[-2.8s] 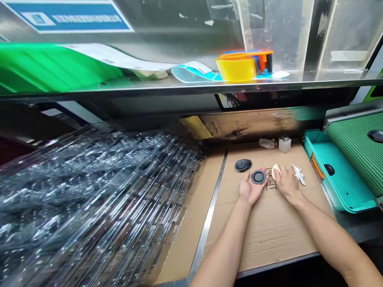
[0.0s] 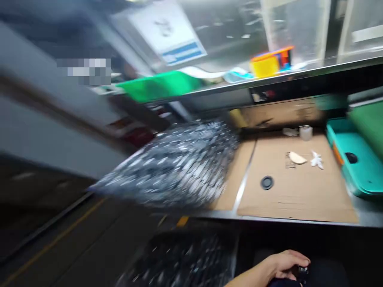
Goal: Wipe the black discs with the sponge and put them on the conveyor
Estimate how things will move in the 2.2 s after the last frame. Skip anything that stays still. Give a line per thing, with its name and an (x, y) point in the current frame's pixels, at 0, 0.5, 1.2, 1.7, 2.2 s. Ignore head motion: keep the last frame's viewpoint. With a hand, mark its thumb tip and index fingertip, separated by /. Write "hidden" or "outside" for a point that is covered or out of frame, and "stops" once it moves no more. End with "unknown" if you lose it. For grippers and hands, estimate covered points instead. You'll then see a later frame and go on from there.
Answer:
orange-handled tool: hidden hidden outside (318, 286) outside
left hand: (307, 269)/(308, 264) (301, 258)/(299, 257) (296, 234)/(301, 235) (300, 244)/(299, 235) unknown

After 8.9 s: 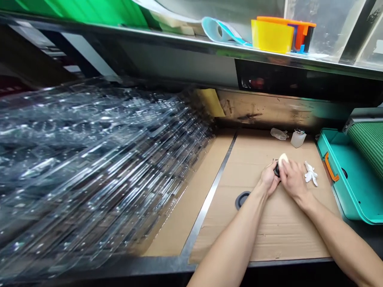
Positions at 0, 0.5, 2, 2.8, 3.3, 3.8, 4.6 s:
black disc: (277, 169) (274, 170) (281, 171) (272, 167) (293, 179) (288, 172) (285, 174)
cream half-round sponge: (283, 161) (284, 161) (298, 162) (303, 181) stops
small white cloth: (311, 174) (311, 174) hidden (303, 164) (308, 134) (304, 128) hidden
left hand: (276, 161)/(282, 161) (272, 161)/(279, 162) (277, 160)/(284, 160) (265, 157)/(280, 161) (289, 163)/(298, 171) (282, 160)/(290, 164) (281, 159)/(290, 173)
right hand: (282, 170)/(280, 163) (278, 172)/(277, 163) (297, 161)/(297, 157) (298, 164)/(300, 164) (310, 136)/(309, 135) (306, 130)/(304, 131) (288, 168)/(286, 167)

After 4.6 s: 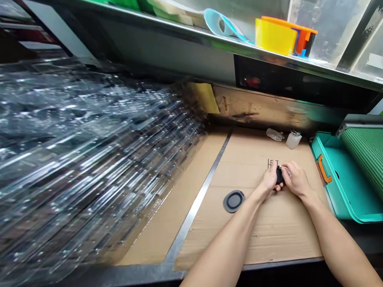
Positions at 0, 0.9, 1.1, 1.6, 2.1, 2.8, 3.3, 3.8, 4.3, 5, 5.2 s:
black disc: (279, 175) (282, 178) (282, 180) (284, 180) (283, 181) (272, 170) (276, 169) (273, 166) (273, 168) stops
cream half-round sponge: (298, 182) (298, 182) (298, 182) (298, 182) (298, 182) (298, 182) (298, 182) (290, 161) (287, 166) (284, 165) (288, 165)
small white cloth: hidden (288, 172) (288, 174) hidden hidden (298, 167) (302, 167) (301, 165) stops
left hand: (276, 159)/(285, 174) (282, 164)/(287, 183) (282, 165)/(287, 183) (285, 166)/(287, 186) (284, 166)/(286, 186) (269, 165)/(281, 166) (271, 160)/(281, 163) (270, 161)/(275, 158) (268, 163)/(276, 159) (275, 164)/(282, 162) (274, 163)/(279, 163)
right hand: (283, 169)/(281, 168) (285, 171)/(283, 174) (285, 172)/(283, 175) (287, 174)/(286, 177) (286, 174)/(284, 176) (295, 165)/(293, 165) (299, 165)/(299, 163) (287, 169)/(286, 162) (284, 170)/(283, 165) stops

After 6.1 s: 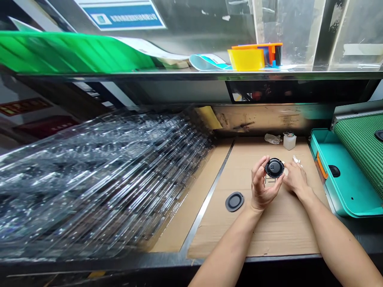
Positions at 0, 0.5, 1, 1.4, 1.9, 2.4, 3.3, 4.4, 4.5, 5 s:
black disc with wide rim: (235, 201) (235, 201) (235, 201) (235, 201) (238, 199) (233, 180) stops
black disc: (274, 167) (257, 162) (246, 159) (245, 157) stops
black disc: (379, 136) (379, 136) (379, 136) (379, 136) (379, 136) (379, 136) (337, 139) (263, 170) (267, 169) (266, 167)
cream half-round sponge: (285, 171) (282, 168) (282, 169) (282, 170) (284, 167) (284, 169) (275, 180) (268, 166) (275, 162) (273, 172)
left hand: (279, 177)/(260, 164) (255, 154)/(254, 145) (255, 147)/(251, 140) (249, 162)/(246, 147) (238, 216)/(243, 191) (229, 191)/(240, 169) (342, 134)/(329, 134) (265, 163)/(271, 163) (264, 163)/(270, 163) (261, 161)/(269, 159)
right hand: (282, 171)/(282, 166) (281, 171)/(282, 167) (281, 171)/(282, 169) (282, 171)/(282, 169) (282, 171)/(283, 168) (281, 171)/(282, 168) (273, 182)/(273, 177) (269, 173)/(268, 166) (269, 173)/(268, 167) (270, 178)/(272, 167)

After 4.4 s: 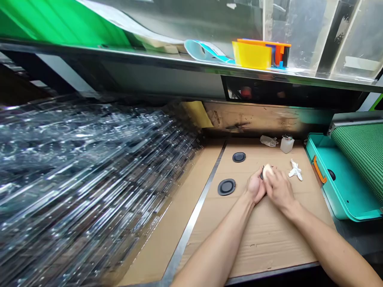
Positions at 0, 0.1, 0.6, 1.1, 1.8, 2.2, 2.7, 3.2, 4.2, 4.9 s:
cream half-round sponge: (267, 171) (274, 166) (273, 177) (275, 185) (270, 172) (282, 169) (276, 183) (281, 186) (278, 185) (282, 172)
small white cloth: (295, 170) (295, 170) (295, 170) (295, 170) (295, 170) (295, 170) (295, 170) (290, 166) (300, 177) (300, 177)
left hand: (263, 167)/(270, 167) (263, 168)/(269, 167) (259, 166)/(268, 163) (266, 167)/(273, 168) (265, 168)/(273, 167) (258, 167)/(267, 164) (251, 164)/(266, 164) (255, 165)/(271, 167) (271, 174)/(264, 164) (274, 174)/(268, 169)
right hand: (268, 178)/(266, 171) (268, 178)/(267, 172) (270, 183)/(271, 171) (273, 179)/(271, 178) (272, 175)/(272, 171) (283, 168)/(284, 164) (277, 175)/(279, 179) (288, 166)/(285, 163) (276, 192)/(278, 184) (279, 175)/(283, 170)

